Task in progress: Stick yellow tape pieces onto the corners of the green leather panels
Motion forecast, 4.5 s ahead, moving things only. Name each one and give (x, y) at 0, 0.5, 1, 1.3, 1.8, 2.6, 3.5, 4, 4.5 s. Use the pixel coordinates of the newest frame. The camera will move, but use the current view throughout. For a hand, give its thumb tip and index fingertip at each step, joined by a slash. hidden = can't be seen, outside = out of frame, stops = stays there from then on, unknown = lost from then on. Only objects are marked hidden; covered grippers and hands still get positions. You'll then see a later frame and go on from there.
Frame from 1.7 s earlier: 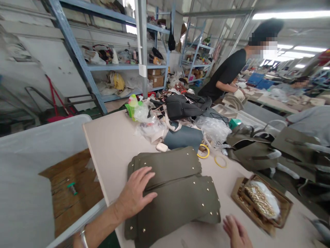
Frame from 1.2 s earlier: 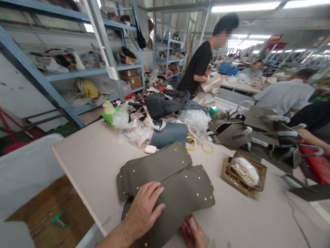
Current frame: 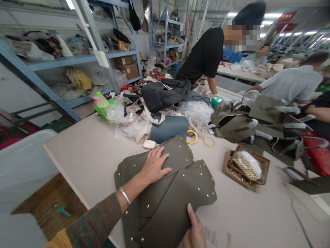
left hand: (170, 171)/(169, 157) (181, 171)/(182, 152) (180, 163)/(182, 151) (176, 168)/(183, 152) (174, 169)/(181, 154) (178, 193)/(179, 176) (186, 190)/(184, 173) (181, 191)/(179, 175) (181, 195)/(173, 175)
right hand: (191, 203)/(186, 201) (188, 197)/(186, 192) (190, 197)/(186, 192) (191, 198)/(186, 194) (190, 199)/(187, 194) (192, 202)/(183, 198) (194, 201)/(186, 197) stops

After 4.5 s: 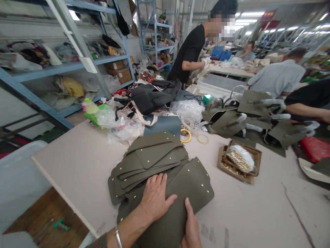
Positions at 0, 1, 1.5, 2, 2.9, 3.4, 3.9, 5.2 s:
large stack of green leather panels: (170, 205) (170, 211) (170, 215) (174, 214) (173, 212) (174, 214) (173, 216) (178, 221)
left hand: (175, 195)/(167, 175) (178, 214)/(169, 188) (181, 208)/(168, 183) (174, 193)/(177, 181) (176, 188)/(165, 172) (176, 195)/(166, 177) (177, 194)/(165, 173) (170, 195)/(162, 177)
right hand: (188, 199)/(183, 195) (191, 209)/(187, 205) unknown

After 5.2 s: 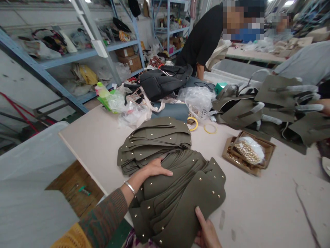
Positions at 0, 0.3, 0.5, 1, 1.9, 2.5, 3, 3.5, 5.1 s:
large stack of green leather panels: (176, 196) (177, 196) (177, 197) (183, 200) (186, 206) (219, 232) (203, 207) (207, 205) (202, 206)
left hand: (171, 174)/(165, 159) (170, 173)/(170, 170) (175, 186)/(177, 179) (184, 183)/(174, 171) (183, 190)/(181, 183) outside/(219, 211) (203, 237)/(216, 193) (202, 247)/(213, 195) (207, 247)/(214, 195)
right hand: (195, 207)/(190, 208) (197, 208)/(191, 207) (195, 210)/(189, 209) (199, 220)/(198, 235) (200, 234)/(204, 247) (220, 245)/(207, 233) (198, 241)/(198, 234) (282, 203)/(256, 188) (234, 222)/(231, 225)

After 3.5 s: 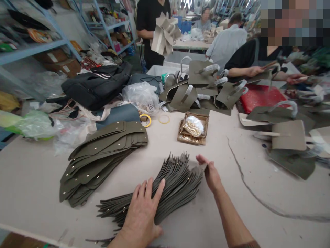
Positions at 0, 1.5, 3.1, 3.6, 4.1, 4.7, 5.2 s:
large stack of green leather panels: (157, 193) (152, 197) hidden hidden (158, 194) (151, 199) (167, 197)
left hand: (155, 233)/(162, 181) (161, 230)/(162, 181) unknown
right hand: (210, 161)/(198, 157) (174, 197)/(174, 200) (191, 155)/(181, 148) unknown

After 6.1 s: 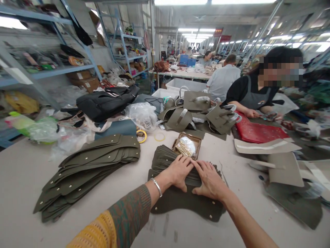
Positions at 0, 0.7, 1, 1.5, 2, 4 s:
large stack of green leather panels: (186, 185) (183, 185) (185, 184) (168, 183) (180, 188) (181, 170)
left hand: (186, 191)/(195, 163) (170, 215)/(179, 205) (166, 210)/(166, 192) unknown
right hand: (195, 191)/(191, 161) (205, 189)/(217, 173) (220, 198)/(228, 191) (221, 195)/(224, 189) (232, 189)/(230, 182) (155, 142)/(155, 139)

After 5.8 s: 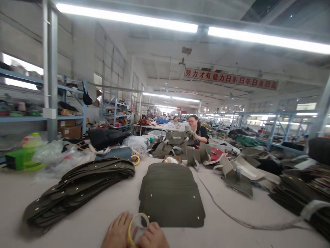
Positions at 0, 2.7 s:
right hand: (136, 245)/(138, 247) (162, 166)/(165, 163)

